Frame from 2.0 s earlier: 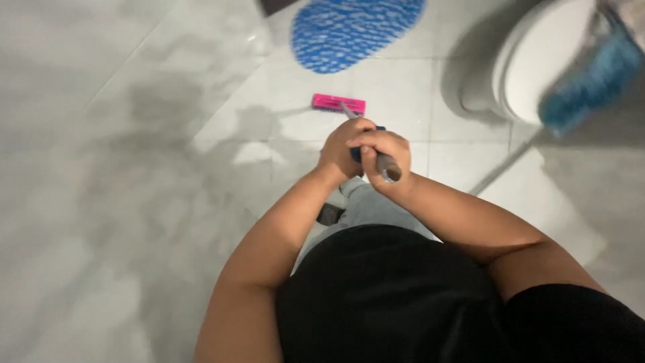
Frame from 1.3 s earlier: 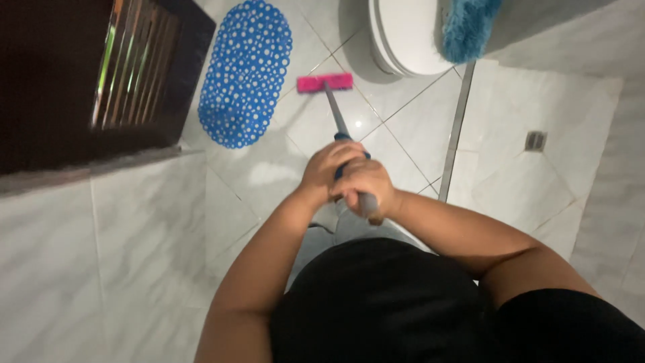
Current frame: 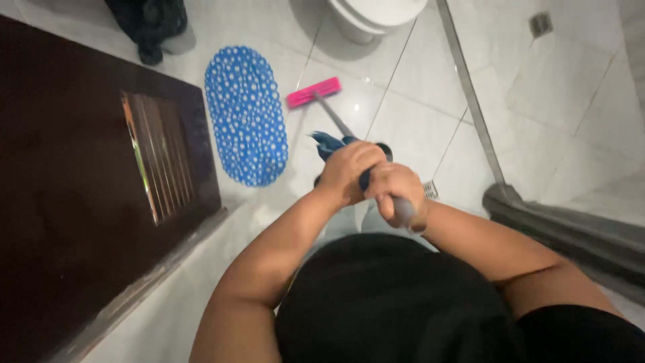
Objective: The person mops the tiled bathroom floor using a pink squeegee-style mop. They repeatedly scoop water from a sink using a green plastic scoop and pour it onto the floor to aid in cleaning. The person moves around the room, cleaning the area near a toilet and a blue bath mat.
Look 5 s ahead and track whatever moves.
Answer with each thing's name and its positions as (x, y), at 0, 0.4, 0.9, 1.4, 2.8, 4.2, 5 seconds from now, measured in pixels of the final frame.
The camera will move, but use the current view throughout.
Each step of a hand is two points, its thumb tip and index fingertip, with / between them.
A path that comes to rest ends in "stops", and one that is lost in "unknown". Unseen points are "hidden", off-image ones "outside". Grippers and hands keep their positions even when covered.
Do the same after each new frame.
pink mop with grey handle: (339, 123) (343, 119) (383, 128) (434, 179) (447, 228) (447, 197) (397, 125)
left hand: (375, 172)/(381, 158) (359, 177)/(363, 161) (398, 174)/(399, 159) (435, 225)/(444, 211) (436, 278)/(461, 263) (444, 245)/(451, 234) (405, 161)/(408, 150)
right hand: (377, 175)/(377, 186) (353, 191)/(346, 194) (396, 187)/(385, 190) (439, 243)/(435, 245) (417, 301)/(421, 302) (440, 254)/(441, 255) (403, 177)/(396, 178)

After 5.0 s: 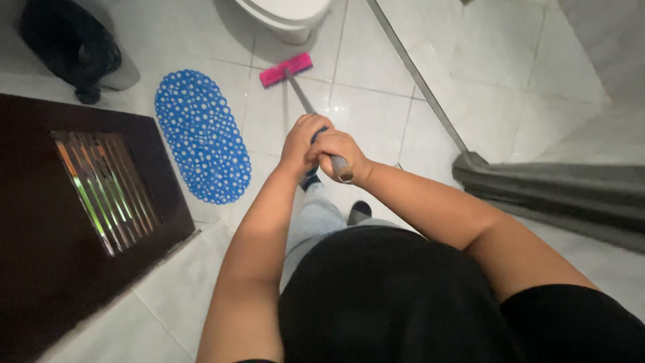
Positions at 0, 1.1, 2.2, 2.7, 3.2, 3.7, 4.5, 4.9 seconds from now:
pink mop with grey handle: (305, 103) outside outside outside (292, 33) (314, 71) (348, 97) (363, 98)
left hand: (327, 138)/(327, 127) outside outside outside (306, 34)/(297, 20) (336, 110)/(336, 99) (359, 145)/(359, 133) (383, 155)/(383, 145)
right hand: (323, 153)/(313, 155) outside (292, 26)/(293, 22) (246, 8)/(239, 0) (312, 27)/outside (304, 113)/(305, 109) (349, 182)/(355, 177) (370, 174)/(366, 170)

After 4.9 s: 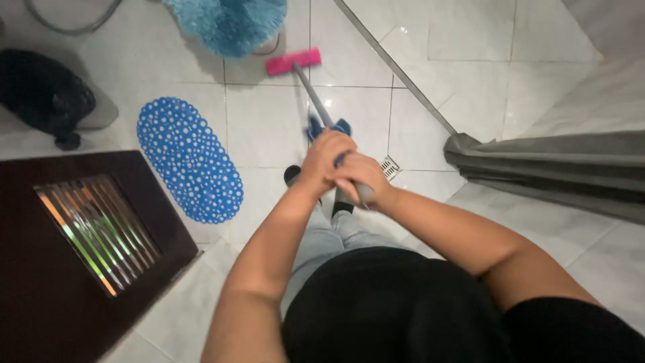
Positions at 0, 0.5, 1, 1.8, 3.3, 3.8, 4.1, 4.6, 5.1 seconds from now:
pink mop with grey handle: (321, 109) (350, 118) (370, 120) (351, 95) (298, 81) (315, 118) (327, 89) (326, 95) (328, 111)
left hand: (352, 162)/(351, 152) (377, 175)/(378, 162) (392, 175)/(393, 157) (366, 154)/(369, 134) (311, 141)/(315, 103) (307, 183)/(314, 176) (322, 151)/(331, 140) (321, 160)/(325, 149) (324, 176)/(331, 165)
right hand: (338, 185)/(333, 182) (373, 186)/(362, 189) (389, 183)/(380, 186) (359, 170)/(355, 161) (286, 131)/(296, 101) (278, 191)/(273, 187) (305, 154)/(292, 146) (301, 165)/(292, 158) (306, 180)/(295, 177)

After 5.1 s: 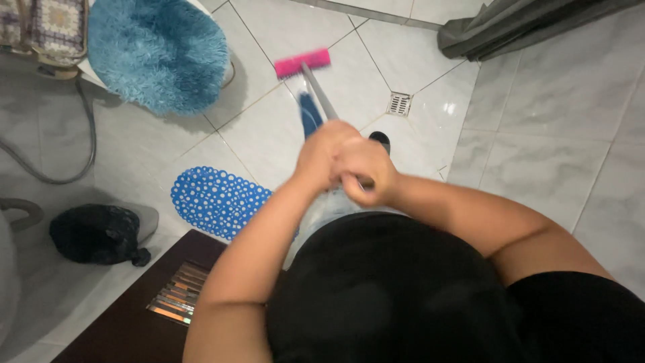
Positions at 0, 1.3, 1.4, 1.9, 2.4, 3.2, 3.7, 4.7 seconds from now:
pink mop with grey handle: (324, 103) (393, 154) (394, 135) (415, 144) (418, 150) (434, 158) (439, 165) (486, 239)
left hand: (357, 158)/(357, 145) (393, 175)/(392, 151) (397, 177)/(397, 155) (422, 188)/(421, 167) (429, 192)/(425, 180) (446, 189)/(445, 172) (463, 188)/(460, 172) (482, 238)/(480, 221)
right hand: (348, 174)/(338, 179) (417, 217)/(406, 209) (414, 207)/(404, 193) (445, 203)/(432, 194) (444, 209)/(433, 201) (449, 199)/(439, 190) (462, 198)/(450, 191) (486, 242)/(476, 233)

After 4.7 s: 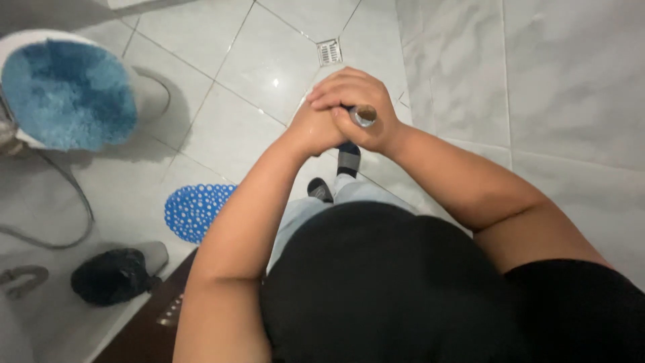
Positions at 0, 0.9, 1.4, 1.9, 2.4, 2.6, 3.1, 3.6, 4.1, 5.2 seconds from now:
pink mop with grey handle: (358, 114) (302, 166) (304, 172) (305, 164) (301, 161) (298, 172) (314, 192) (299, 168) (314, 166) (276, 236)
left hand: (366, 118)/(366, 104) (325, 205)/(329, 198) (295, 240)/(306, 229) (308, 229)/(313, 208) (302, 225)/(310, 217) (300, 230)/(310, 221) (316, 249)/(325, 239) (294, 225)/(300, 216) (294, 217)/(309, 209) (253, 269)/(264, 265)
right hand: (338, 112)/(321, 107) (305, 202)/(297, 201) (272, 246)/(273, 233) (288, 234)/(293, 221) (287, 228)/(283, 228) (290, 230)/(282, 229) (302, 248)/(303, 248) (268, 245)/(277, 233) (279, 212)/(278, 201) (228, 283)/(236, 271)

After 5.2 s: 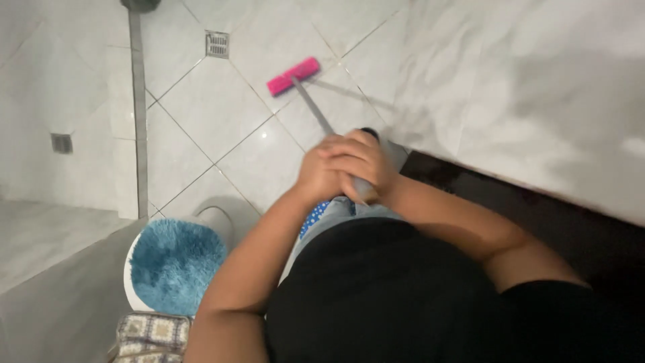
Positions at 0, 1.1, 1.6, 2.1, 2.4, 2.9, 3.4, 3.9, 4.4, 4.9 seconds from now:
pink mop with grey handle: (319, 115) (370, 128) (368, 116) (371, 142) (366, 165) (364, 193) (377, 198) (379, 191) (376, 156) (364, 131)
left hand: (355, 164)/(357, 152) (380, 206)/(385, 184) (373, 182)/(379, 165) (358, 208)/(371, 196) (347, 248)/(356, 226) (351, 252)/(367, 230) (356, 253)/(370, 231) (370, 251)/(378, 238) (371, 221)/(377, 207) (357, 184)/(363, 173)
right hand: (340, 180)/(327, 164) (366, 201)/(371, 190) (362, 184)/(365, 167) (347, 204)/(349, 189) (338, 246)/(341, 232) (328, 265)/(326, 251) (347, 276)/(339, 260) (348, 282)/(351, 275) (350, 235)/(350, 229) (345, 189)/(339, 174)

